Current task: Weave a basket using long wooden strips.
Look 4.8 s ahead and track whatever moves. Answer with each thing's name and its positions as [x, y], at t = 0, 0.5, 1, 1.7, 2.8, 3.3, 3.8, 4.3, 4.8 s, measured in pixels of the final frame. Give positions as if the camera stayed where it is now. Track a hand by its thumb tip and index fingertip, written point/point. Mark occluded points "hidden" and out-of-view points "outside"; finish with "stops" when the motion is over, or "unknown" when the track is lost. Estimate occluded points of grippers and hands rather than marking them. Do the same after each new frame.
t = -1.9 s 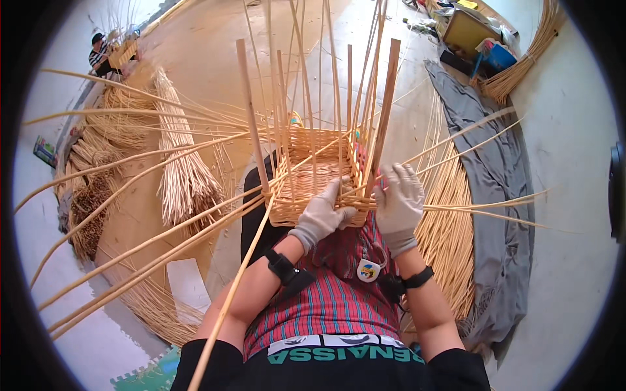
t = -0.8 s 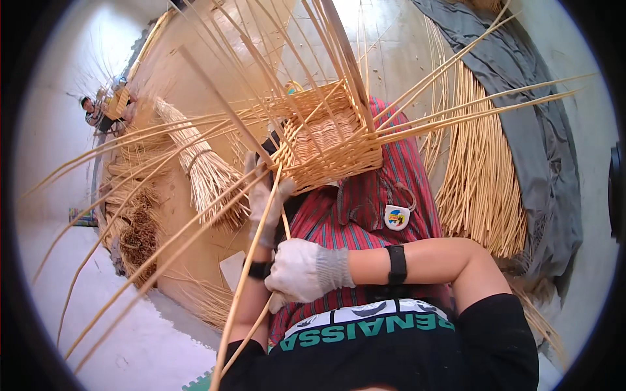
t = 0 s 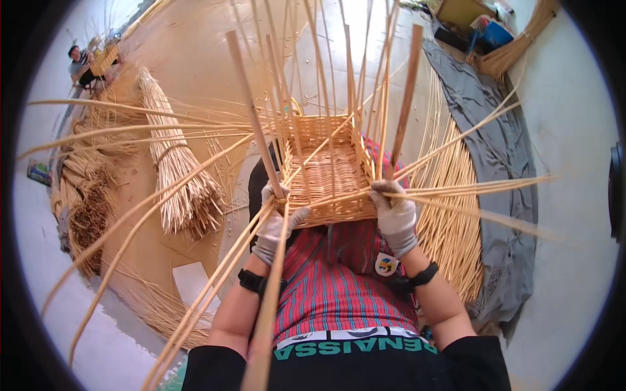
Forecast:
left hand: [310, 212]/[287, 193] [313, 204]/[286, 190] [302, 201]/[282, 189] [338, 188]/[335, 194] [289, 214]/[283, 196] [301, 201]/[299, 191] [318, 187]/[315, 193] [309, 173]/[296, 156] [358, 177]/[354, 181]
right hand: [374, 195]/[375, 187] [344, 210]/[342, 201] [371, 185]/[379, 169] [345, 137]/[339, 111] [293, 223]/[283, 210] [391, 172]/[397, 165] [360, 136]/[369, 108] [421, 172]/[419, 167] [387, 79]/[414, 39]

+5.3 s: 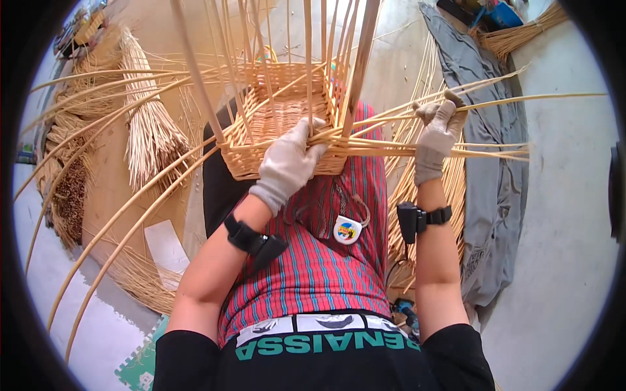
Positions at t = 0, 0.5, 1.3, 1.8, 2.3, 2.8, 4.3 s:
left hand: [329, 147]/[324, 127] [346, 157]/[342, 110] [278, 88]/[281, 92] [385, 90]/[367, 70] [210, 179]/[223, 174] [198, 111]/[232, 115] [260, 154]/[241, 137]
right hand: [447, 106]/[446, 98] [439, 96]/[435, 85] [325, 138]/[348, 124] [343, 111]/[354, 111] [210, 244]/[197, 224] [352, 129]/[325, 133] [243, 15]/outside

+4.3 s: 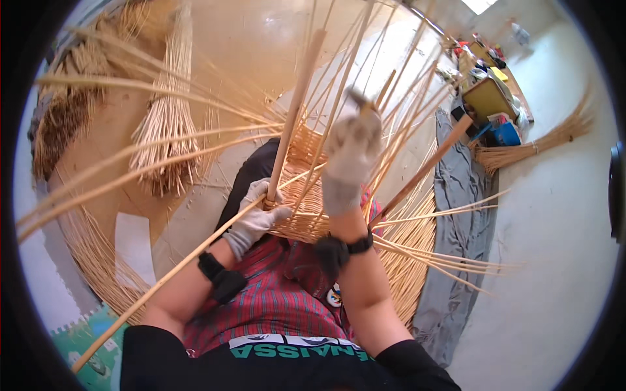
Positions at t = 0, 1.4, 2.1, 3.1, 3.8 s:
woven wicker basket with long upright strips: [313, 186] [325, 197] [325, 189] [324, 183] [334, 195]
left hand: [290, 215]/[276, 192] [267, 210]/[262, 195] [264, 207]/[258, 188] [266, 199]/[262, 170] [277, 216]/[281, 175]
right hand: [359, 117]/[384, 101] [316, 176]/[330, 164] [309, 110]/[313, 104] [320, 71]/[320, 63] [338, 212]/[334, 200]

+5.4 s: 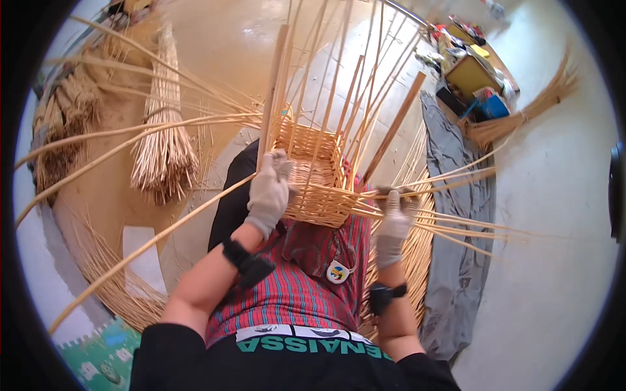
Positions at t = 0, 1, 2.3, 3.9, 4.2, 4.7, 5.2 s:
left hand: [303, 176]/[293, 174] [261, 190]/[265, 177] [285, 190]/[273, 177] [297, 169]/[290, 163] [315, 180]/[309, 185] [329, 172]/[310, 151] [340, 164]/[315, 137]
right hand: [387, 196]/[396, 190] [277, 215]/[279, 179] [314, 207]/[314, 199] [376, 201]/[384, 197] [347, 132]/[362, 99] [366, 213]/[369, 207] [334, 207]/[344, 181]

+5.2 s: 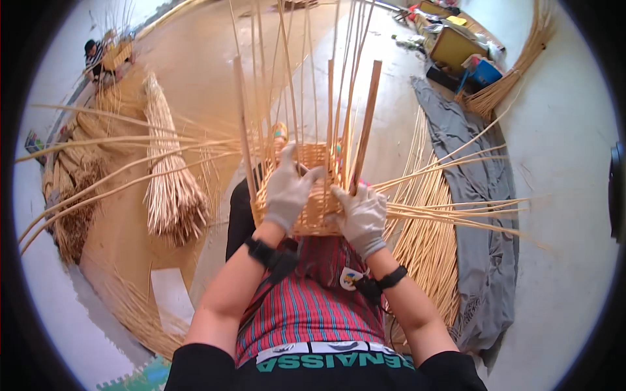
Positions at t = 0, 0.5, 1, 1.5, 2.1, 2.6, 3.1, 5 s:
woven wicker basket with long upright strips: [308, 189] [304, 188] [305, 192] [302, 185] [302, 185] [302, 185] [302, 185] [247, 171]
small white and blue tape measure: [350, 280] [350, 280] [347, 248] [340, 196] [391, 68] [381, 68] [390, 69] [347, 152]
left hand: [328, 174]/[300, 154] [322, 217]/[340, 197] [275, 220]/[275, 205] [326, 195]/[334, 190] [240, 56]/[247, 55] [240, 62]/[250, 61] [240, 63]/[248, 57] [265, 124]/outside
right hand: [336, 217]/[340, 189] [363, 192]/[365, 178] [342, 284]/[342, 266] [326, 201]/[336, 178] [381, 70]/[386, 55] [369, 77]/[371, 64] [390, 73]/[383, 65] [347, 131]/[340, 139]

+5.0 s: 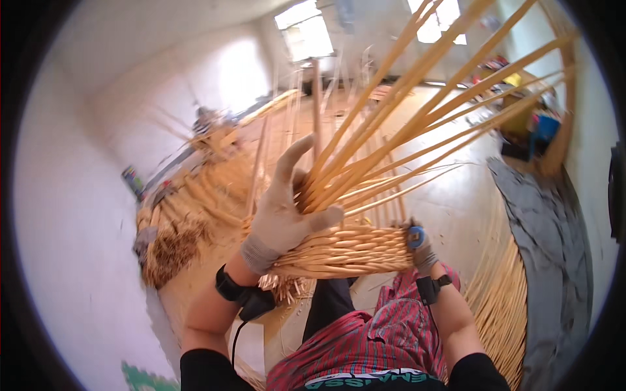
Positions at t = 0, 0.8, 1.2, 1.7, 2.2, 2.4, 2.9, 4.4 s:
woven wicker basket with long upright strips: [337, 244] [429, 216] [439, 251] [440, 252] [406, 230] [397, 250] [394, 277] [383, 278]
small white and blue tape measure: [415, 237] [521, 206] [506, 238] [499, 252] [464, 231] [449, 256] [447, 287] [431, 292]
left hand: [339, 211]/[305, 140] [335, 167]/[351, 155] [370, 204]/[382, 204] [371, 205]/[383, 206] [342, 191]/[354, 189] [327, 213]/[342, 212] [323, 272]/[328, 268] [424, 273]/[423, 271]
right hand: [416, 220]/[410, 228] [525, 181]/[519, 191] [509, 214]/[501, 226] [506, 227]/[499, 234] [475, 211]/[464, 217] [461, 238]/[450, 243] [456, 270]/[445, 275] [439, 278]/[432, 279]

